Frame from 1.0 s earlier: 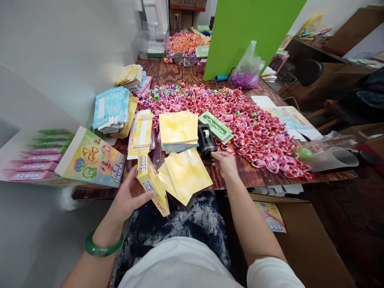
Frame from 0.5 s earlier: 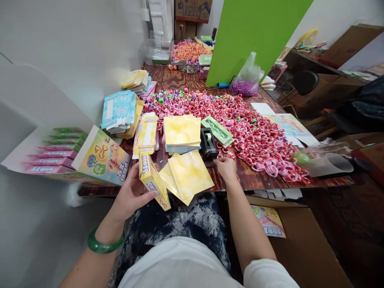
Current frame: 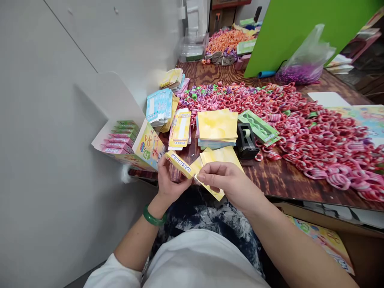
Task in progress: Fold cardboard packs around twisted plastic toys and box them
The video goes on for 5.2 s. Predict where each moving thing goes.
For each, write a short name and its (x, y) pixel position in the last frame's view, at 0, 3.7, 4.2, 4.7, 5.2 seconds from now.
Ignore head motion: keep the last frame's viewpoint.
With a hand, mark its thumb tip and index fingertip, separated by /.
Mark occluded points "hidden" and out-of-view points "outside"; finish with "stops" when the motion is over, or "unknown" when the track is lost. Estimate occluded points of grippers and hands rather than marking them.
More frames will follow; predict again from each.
left hand: (193, 178)/(168, 154) (103, 148)/(114, 149) unknown

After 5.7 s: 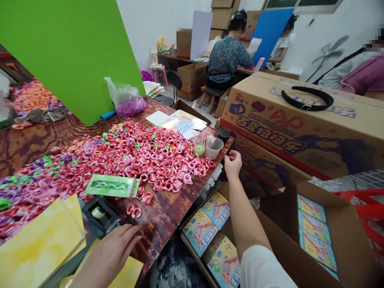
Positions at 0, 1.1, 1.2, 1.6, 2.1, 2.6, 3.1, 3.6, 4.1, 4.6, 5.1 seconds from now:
black thermos bottle: (223, 142) (247, 150) (252, 155) (278, 171) (286, 169) (281, 165) (278, 163) (267, 157) (243, 145) (233, 141) (234, 139)
black thermos lid: (224, 134) (247, 140) (251, 146) (274, 162) (285, 155) (273, 151) (274, 142) (218, 154) (196, 182) (197, 188) (198, 190)
left hand: (139, 235)/(142, 229) (240, 148)/(255, 138) (248, 150)/(266, 144) (281, 169)/(292, 160) (300, 169)/(306, 154) (301, 163)/(287, 144) (309, 150)/(288, 141) (239, 159)/(226, 152) (207, 190)/(200, 178) (205, 199)/(198, 183) (205, 202)/(198, 185)
right hand: (226, 154)/(230, 151) (237, 154)/(243, 143) (242, 160)/(247, 147) (262, 171)/(270, 162) (268, 169)/(280, 163) (265, 166)/(277, 158) (261, 164)/(273, 159) (253, 159)/(264, 155) (235, 151)/(242, 141) (231, 148)/(231, 138) (235, 144)/(231, 135)

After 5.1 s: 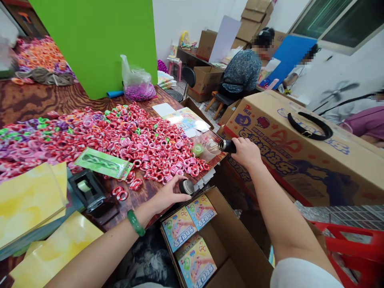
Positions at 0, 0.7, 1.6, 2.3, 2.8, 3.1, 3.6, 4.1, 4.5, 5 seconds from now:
black thermos bottle: (232, 146) (231, 141) (227, 136) (227, 136) (228, 137) (229, 138) (228, 154) (211, 156) stops
black thermos lid: (187, 187) (187, 190) (186, 189) (186, 190) (186, 190) (186, 191) (187, 157) (210, 143) (216, 139) (216, 140)
left hand: (192, 198)/(188, 182) (191, 202)/(188, 184) (191, 201)/(189, 183) (191, 202)/(188, 183) (192, 203)/(189, 185) (192, 204)/(189, 185) (194, 167)/(187, 153) (210, 152)/(218, 140) (224, 149)/(209, 140) (222, 152)/(214, 140)
right hand: (232, 152)/(230, 142) (231, 143)/(226, 138) (225, 138)/(217, 134) (225, 139)/(216, 136) (226, 139)/(218, 136) (227, 140)/(220, 137) (221, 160)/(227, 150) (204, 162)/(209, 148) (205, 160)/(212, 146) (205, 161)/(212, 145)

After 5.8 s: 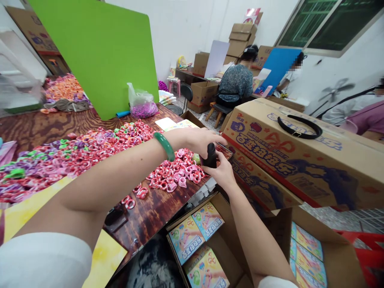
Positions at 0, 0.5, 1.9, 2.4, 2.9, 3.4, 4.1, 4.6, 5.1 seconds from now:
left hand: (212, 160)/(222, 145) (207, 149)/(229, 139) outside outside (1, 266)/outside (0, 270)/outside outside outside unknown

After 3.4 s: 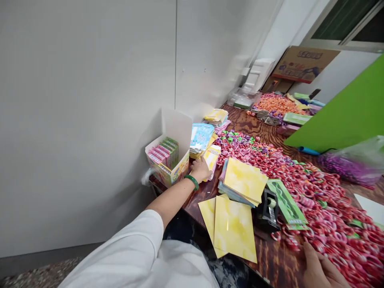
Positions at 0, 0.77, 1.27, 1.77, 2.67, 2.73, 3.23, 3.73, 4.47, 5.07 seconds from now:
yellow cardboard toy pack: (210, 160) (211, 165) (224, 169) (225, 171) (221, 169) (221, 171) (220, 174) (217, 178) (216, 181) (215, 184)
yellow cardboard toy pack: hidden hidden hidden hidden hidden hidden hidden (220, 177) (229, 161) (214, 166)
left hand: (212, 173)/(202, 157) (208, 168)/(204, 160) (219, 162)/(220, 166) unknown
right hand: (299, 243)/(300, 248) (268, 218)/(265, 224) (238, 180)/(236, 177) (229, 177)/(223, 167) (221, 186)/(222, 175) (220, 186)/(221, 175) (221, 190)/(218, 176) (221, 191)/(217, 180) (237, 168)/(237, 167) (233, 179)/(237, 184)

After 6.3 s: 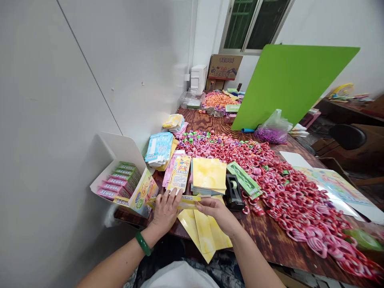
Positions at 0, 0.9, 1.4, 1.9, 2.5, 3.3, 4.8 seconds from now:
yellow cardboard toy pack: (184, 201) (190, 215) (200, 216) (194, 203) (199, 211) (204, 210) (199, 215)
left hand: (177, 205)/(182, 191) (185, 220)/(184, 201) (188, 221)/(184, 220) (191, 204)/(193, 201) (186, 213)/(190, 194) (186, 218)/(198, 213) (184, 222)/(204, 211)
right hand: (196, 207)/(192, 204) (206, 235)/(192, 221) (204, 223)/(201, 217) (215, 197)/(217, 189) (205, 217)/(200, 210) (208, 198)/(204, 210) (208, 210)/(206, 205)

